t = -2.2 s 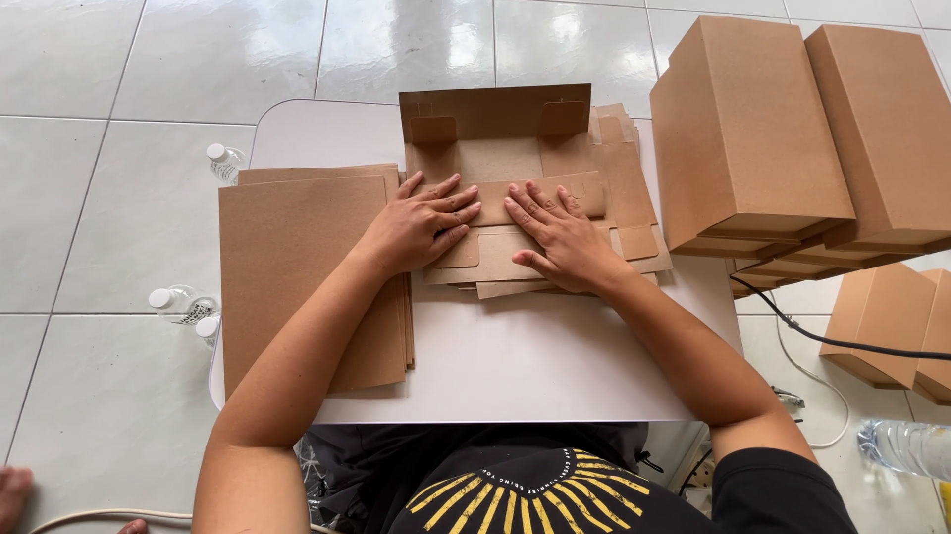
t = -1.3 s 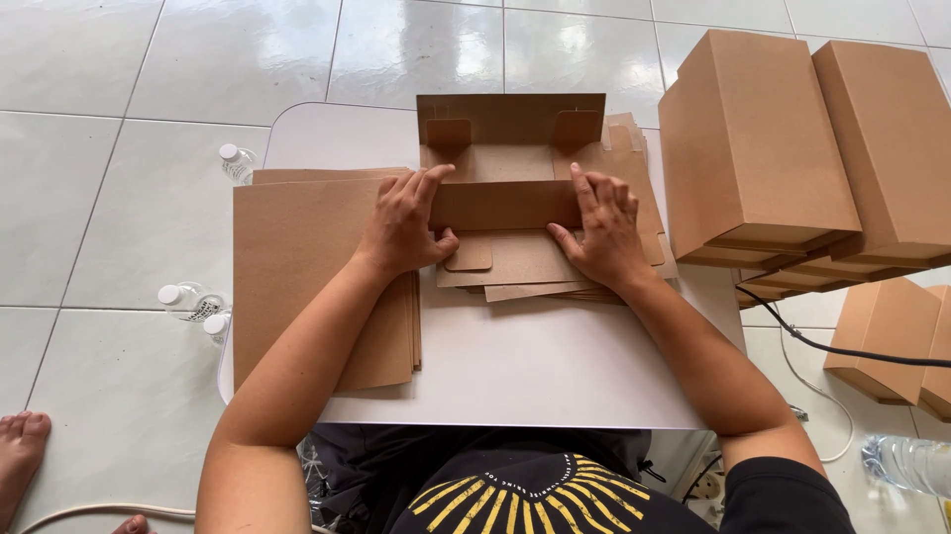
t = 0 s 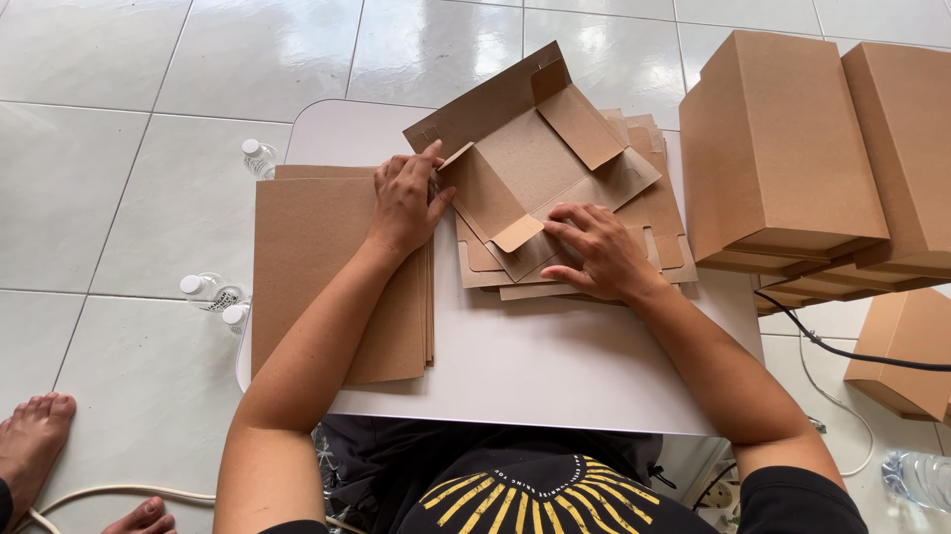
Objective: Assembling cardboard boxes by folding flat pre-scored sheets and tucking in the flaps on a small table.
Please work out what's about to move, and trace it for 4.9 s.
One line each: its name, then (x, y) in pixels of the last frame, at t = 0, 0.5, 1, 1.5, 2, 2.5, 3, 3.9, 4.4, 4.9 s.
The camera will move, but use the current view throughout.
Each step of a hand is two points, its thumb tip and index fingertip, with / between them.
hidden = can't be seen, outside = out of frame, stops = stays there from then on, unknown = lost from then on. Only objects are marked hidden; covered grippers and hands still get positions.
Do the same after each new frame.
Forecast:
brown cardboard box blank: (532, 163) (533, 163) (531, 164) (527, 173) (529, 174) (528, 174) (530, 178) (539, 175) (526, 208) (530, 224)
left hand: (451, 190)/(440, 143) (460, 194)/(416, 134) (429, 170)/(429, 147) (449, 190)/(436, 163) (436, 208)/(442, 177) (423, 188)/(444, 188) (439, 182)/(417, 131) (445, 194)/(442, 157) (470, 266)/(492, 254) (487, 228)/(497, 180)
right hand: (542, 270)/(539, 228) (528, 291)/(537, 222) (526, 292)/(538, 222) (534, 269)/(551, 229) (538, 273)/(557, 234) (552, 246)/(554, 237) (553, 234)/(555, 241) (555, 236)/(541, 231) (560, 241)/(553, 248) (581, 205)/(579, 174)

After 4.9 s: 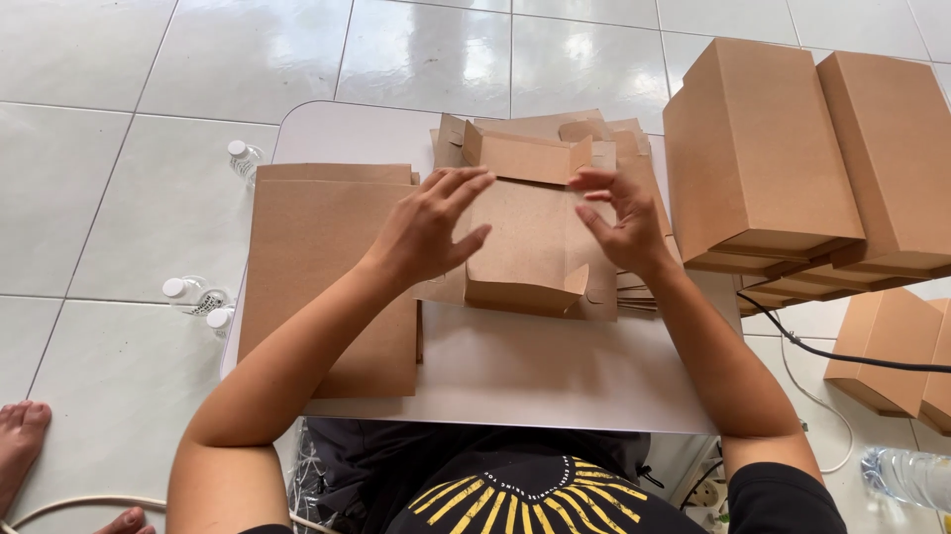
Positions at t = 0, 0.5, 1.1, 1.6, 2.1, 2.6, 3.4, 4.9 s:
brown cardboard box blank: (526, 223) (521, 224) (528, 234) (530, 237) (531, 239) (533, 246) (531, 235) (545, 178)
left hand: (484, 226)/(495, 178) (479, 178)/(479, 120) (493, 177)/(471, 138) (476, 147)/(460, 150) (479, 138)/(463, 153) (499, 193)/(476, 194) (471, 131)/(435, 143) (525, 127)/(490, 70)
right hand: (577, 205)/(575, 174) (569, 182)/(572, 123) (579, 160)/(597, 133) (579, 153)/(588, 154) (579, 161)/(582, 162) (567, 192)/(573, 186) (607, 143)/(618, 153) (629, 164)/(669, 116)

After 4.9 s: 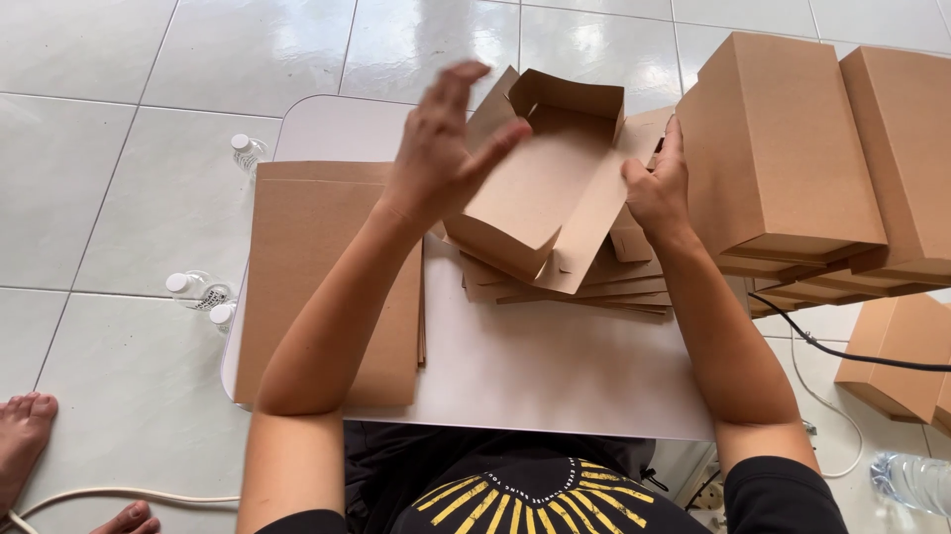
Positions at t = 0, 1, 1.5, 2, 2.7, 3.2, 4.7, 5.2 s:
brown cardboard box blank: (547, 178) (535, 172) (535, 168) (536, 167) (537, 167) (538, 168) (529, 164) (529, 163)
left hand: (526, 130)/(490, 70) (547, 260)/(538, 237) (543, 253)/(553, 232) (538, 253)/(555, 230) (540, 257)/(555, 234) (539, 256)/(554, 235) (539, 253)/(548, 230) (537, 257)/(552, 243)
right hand: (633, 165)/(674, 116) (571, 269)/(569, 263) (566, 257)/(557, 250) (563, 258)/(555, 251) (553, 257)/(552, 254) (552, 257)/(550, 253) (560, 257)/(553, 249) (560, 254)/(553, 252)

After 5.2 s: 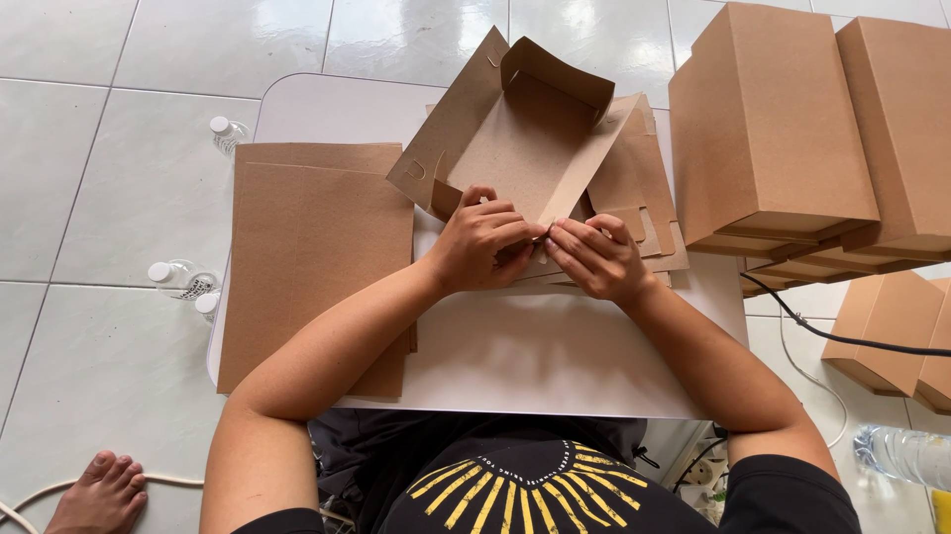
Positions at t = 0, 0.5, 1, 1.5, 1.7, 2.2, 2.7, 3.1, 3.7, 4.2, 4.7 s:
brown cardboard box blank: (520, 151) (523, 156) (540, 152) (526, 132) (521, 133) (497, 139) stops
left hand: (529, 247)/(544, 233) (542, 272)/(545, 241) (533, 249)/(525, 240) (465, 178)/(480, 174) (496, 194)/(498, 161) (576, 185)/(579, 175) (572, 186)/(581, 174) (571, 189)/(572, 188) (574, 185)/(590, 171) stops
right hand: (553, 244)/(545, 242) (543, 239)/(549, 240) (539, 232)/(544, 218) (618, 198)/(627, 157) (619, 186)/(611, 183) (604, 190)/(594, 196) stops

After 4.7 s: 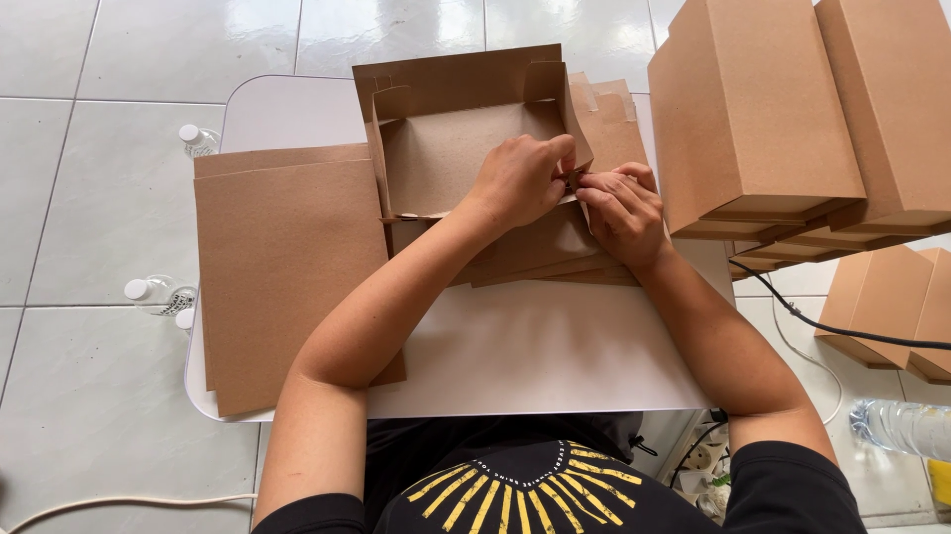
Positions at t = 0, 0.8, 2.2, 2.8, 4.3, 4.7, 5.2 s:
brown cardboard box blank: (474, 139) (474, 141) (466, 154) (493, 75) (503, 119) stops
left hand: (557, 184)/(564, 171) (558, 181)/(567, 171) (567, 205)/(566, 191) (525, 158)/(549, 156) (531, 204)/(534, 185) stops
right hand: (586, 186)/(576, 194) (598, 183)/(577, 183) (584, 181)/(581, 163) (594, 234)/(625, 158) (544, 219)/(540, 207) stops

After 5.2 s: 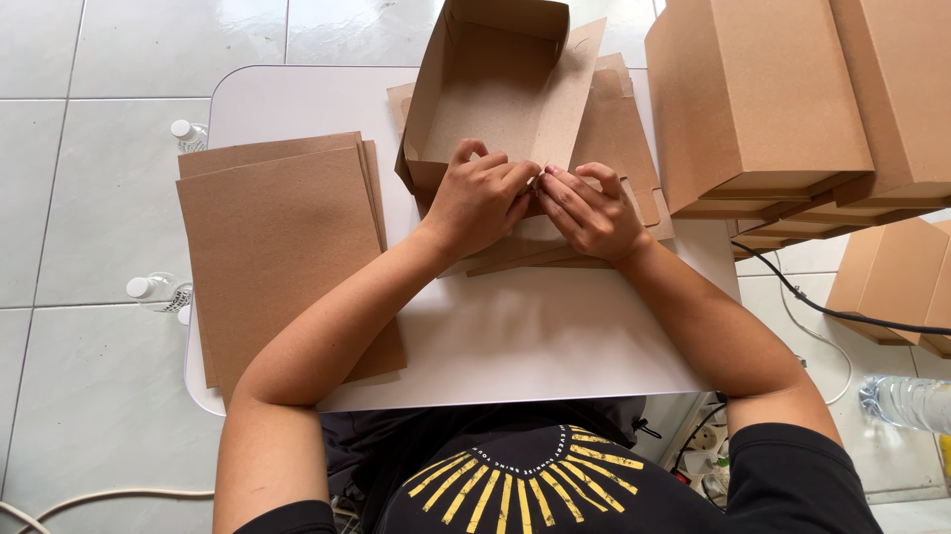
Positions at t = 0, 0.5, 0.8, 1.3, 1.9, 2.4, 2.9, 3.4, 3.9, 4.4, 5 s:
brown cardboard box blank: (498, 101) (502, 104) (498, 105) (501, 105) (501, 107) (497, 108) (498, 111) (509, 116) (497, 126) (486, 120) (489, 120)
left hand: (529, 191)/(531, 176) (532, 196)/(533, 179) (524, 199)/(529, 179) (528, 201)/(532, 184) (538, 219)/(539, 198) (545, 208)/(545, 187) (526, 212)/(526, 204) (406, 172)/(424, 194) (526, 180)/(538, 151) (558, 166)/(570, 156) (558, 164)/(567, 153)
right hand: (543, 201)/(536, 191) (546, 196)/(541, 189) (560, 192)/(542, 186) (561, 191)/(545, 188) (556, 188)/(542, 183) (544, 185)/(538, 180) (535, 202)/(534, 182) (574, 180)/(580, 151) (580, 210)/(591, 195) (586, 184)/(584, 186) (584, 191)/(573, 188)

